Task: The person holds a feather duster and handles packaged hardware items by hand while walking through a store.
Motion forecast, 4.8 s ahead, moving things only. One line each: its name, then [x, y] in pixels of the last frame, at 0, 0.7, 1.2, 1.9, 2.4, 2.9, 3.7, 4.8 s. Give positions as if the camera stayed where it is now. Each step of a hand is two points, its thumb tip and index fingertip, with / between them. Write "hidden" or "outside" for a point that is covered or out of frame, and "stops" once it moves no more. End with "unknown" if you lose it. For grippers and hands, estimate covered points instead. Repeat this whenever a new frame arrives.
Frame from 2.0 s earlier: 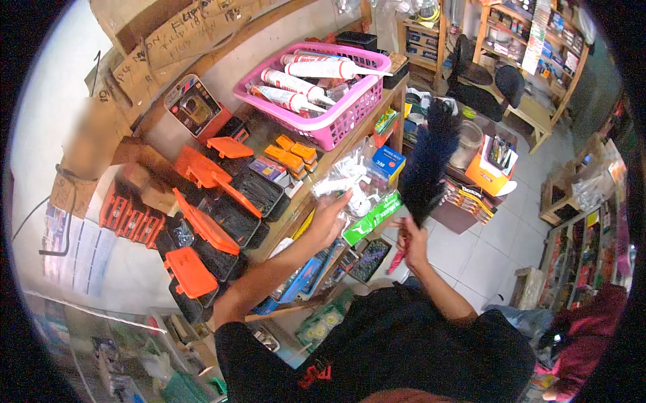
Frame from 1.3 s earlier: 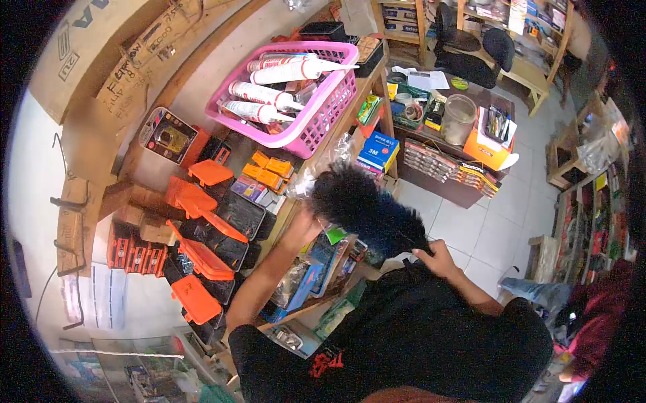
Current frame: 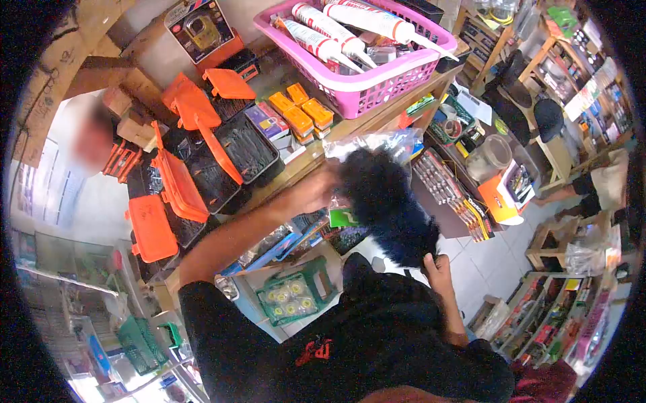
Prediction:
black and blue feather duster with pink handle: [394, 214] [404, 185] [405, 180] [379, 192] [384, 189] [383, 191] [341, 135] [384, 120]
clear bag with white sprayer and green label: [353, 176] [352, 176] [349, 172] [342, 200] [342, 198] [345, 203] [361, 240] [376, 219]
left hand: [345, 182]/[354, 167] [348, 166]/[362, 163] [350, 166]/[360, 170] [343, 163]/[354, 158] [340, 167]/[353, 161] [347, 170]/[356, 163] [357, 235]/[358, 227] [366, 216]/[361, 212]
right hand: [425, 254]/[429, 273] [416, 243]/[419, 269] [415, 239]/[417, 267] [416, 241]/[419, 267] [419, 238]/[420, 264] [413, 245]/[416, 262] [383, 215]/[385, 182] [418, 191]/[422, 185]

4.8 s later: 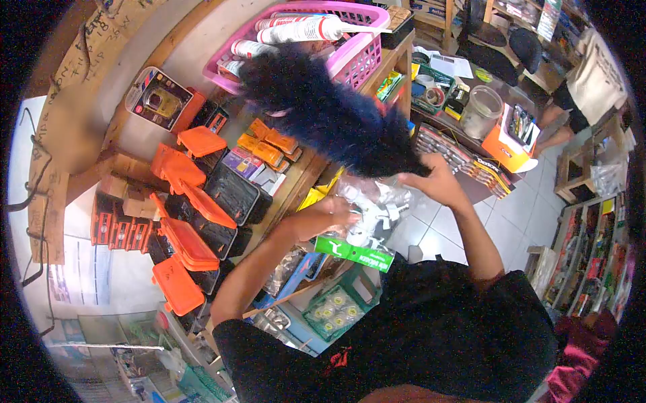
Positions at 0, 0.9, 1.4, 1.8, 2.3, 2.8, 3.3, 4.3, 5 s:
black and blue feather duster with pink handle: [341, 123] [398, 180] [399, 177] [374, 201] [370, 199] [383, 183] [391, 171] [370, 200] [406, 175]
clear bag with white sprayer and green label: [368, 220] [347, 185] [345, 180] [329, 189] [333, 209] [329, 185] [337, 173] [342, 141] [346, 173]
left hand: [358, 220]/[355, 217] [338, 188]/[336, 177] [333, 182]/[339, 158] [331, 200]/[333, 180] [331, 196]/[334, 178] [339, 199]/[341, 177] [326, 186]/[331, 170] [329, 195]/[336, 179] [333, 180]/[345, 168]
right hand: [399, 180]/[403, 172] [427, 234]/[430, 256] [431, 232]/[429, 253] [422, 241]/[431, 263] [420, 241]/[424, 264] [419, 237]/[427, 261] [426, 227]/[433, 253] [425, 234]/[435, 256] [436, 226]/[443, 255]

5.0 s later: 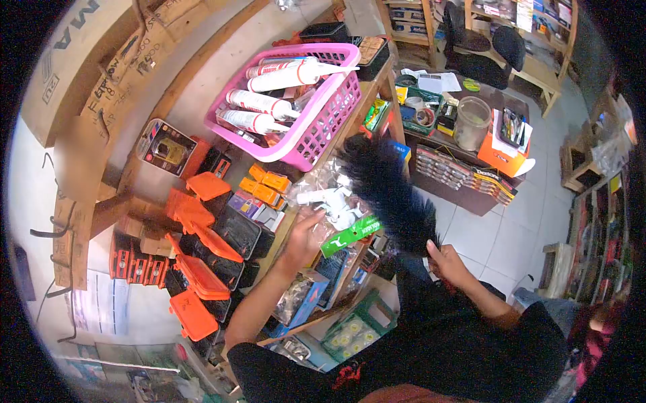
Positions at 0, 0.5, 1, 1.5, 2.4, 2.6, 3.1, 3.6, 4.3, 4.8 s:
black and blue feather duster with pink handle: [394, 199] [387, 199] [363, 200] [363, 211] [391, 237] [385, 249] [408, 237] [389, 235] [395, 228] [450, 140]
clear bag with white sprayer and green label: [335, 206] [334, 207] [324, 215] [330, 235] [332, 200] [340, 202] [342, 205] [335, 201] [328, 221] [353, 228]
left hand: [324, 213]/[334, 201] [323, 214]/[334, 203] [324, 226]/[328, 217] [321, 226]/[320, 211] [328, 226]/[325, 209] [327, 222]/[330, 208] [326, 219]/[331, 211] [323, 224]/[331, 213] [319, 225]/[330, 220] [337, 235]/[345, 228]
right hand: [428, 244]/[439, 270] [423, 247]/[431, 271] [403, 246]/[413, 269] [416, 237]/[428, 257] [438, 250]/[456, 256] [432, 252]/[453, 256] [453, 236]/[466, 243] [442, 245]/[458, 256] [442, 242]/[457, 255] [452, 224]/[452, 219]

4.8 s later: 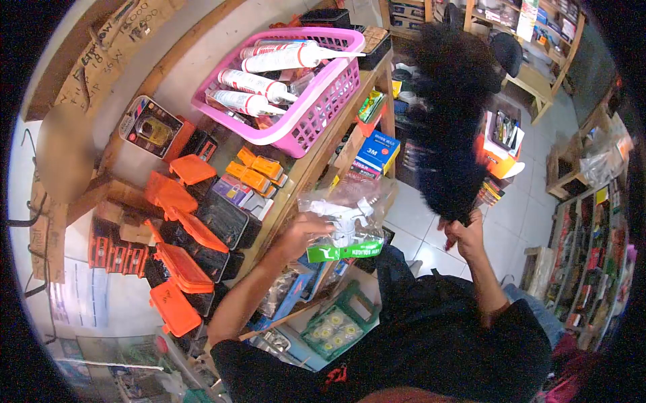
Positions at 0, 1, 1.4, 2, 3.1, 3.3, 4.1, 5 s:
black and blue feather duster with pink handle: [451, 136] [468, 136] [408, 123] [381, 136] [302, 196] [303, 189] [300, 196] [286, 185]
clear bag with white sprayer and green label: [345, 220] [353, 233] [349, 232] [351, 231] [349, 248] stops
left hand: [328, 226]/[337, 219] [332, 239]/[341, 222] [330, 229]/[334, 221] [335, 228]/[343, 221] [347, 241]/[346, 240] [341, 240]/[346, 241] [340, 245]/[347, 242] [342, 242]/[348, 231]
right hand: [450, 221]/[448, 215] [400, 210]/[399, 195] [408, 214]/[403, 198] [384, 210]/[386, 202] [369, 228]/[384, 212] [362, 232]/[365, 210] [361, 233]/[355, 207] [371, 206]/[371, 201]

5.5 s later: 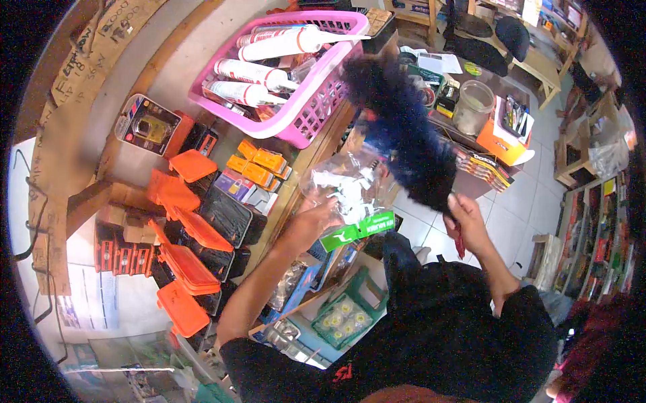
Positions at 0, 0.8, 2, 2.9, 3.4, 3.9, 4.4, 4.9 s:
black and blue feather duster with pink handle: [409, 143] [388, 182] [377, 225] [401, 214] [401, 198] [401, 192] [287, 59] [273, 70]
clear bag with white sprayer and green label: [349, 199] [341, 196] [330, 177] [351, 212] [353, 212] [353, 210] [351, 204] [347, 204]
left hand: [332, 202]/[331, 184] [326, 199]/[326, 176] [315, 198]/[326, 177] [337, 225]/[338, 201] [340, 221]/[342, 198] [337, 224]/[341, 202] [333, 219]/[339, 217] [331, 222]/[336, 212]
right hand: [450, 197]/[446, 211] [430, 232]/[435, 249] [443, 242]/[451, 251] [443, 232]/[456, 247] [448, 228]/[455, 244] [457, 207]/[471, 219] [366, 99]/[336, 56] [323, 66]/[310, 43]

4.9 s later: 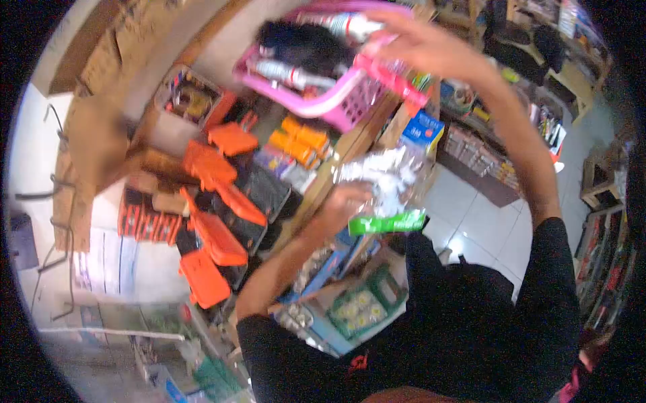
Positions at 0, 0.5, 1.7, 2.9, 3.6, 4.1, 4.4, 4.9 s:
black and blue feather duster with pink handle: [323, 52] [414, 96] stops
clear bag with white sprayer and green label: [384, 189] [386, 186] [345, 270] hidden hidden hidden hidden hidden
left hand: [367, 205]/[372, 197] [369, 197]/[374, 185] [360, 179]/[376, 172] [361, 176]/[359, 192] [350, 165]/[356, 189] [354, 166]/[357, 189] stops
right hand: [376, 51]/[362, 30] [430, 204]/[409, 195] [358, 272]/[348, 259] [321, 271]/[315, 249] [307, 274]/[312, 274] [294, 270]/[294, 266] [317, 271]/[316, 262] [457, 251]/[463, 241]

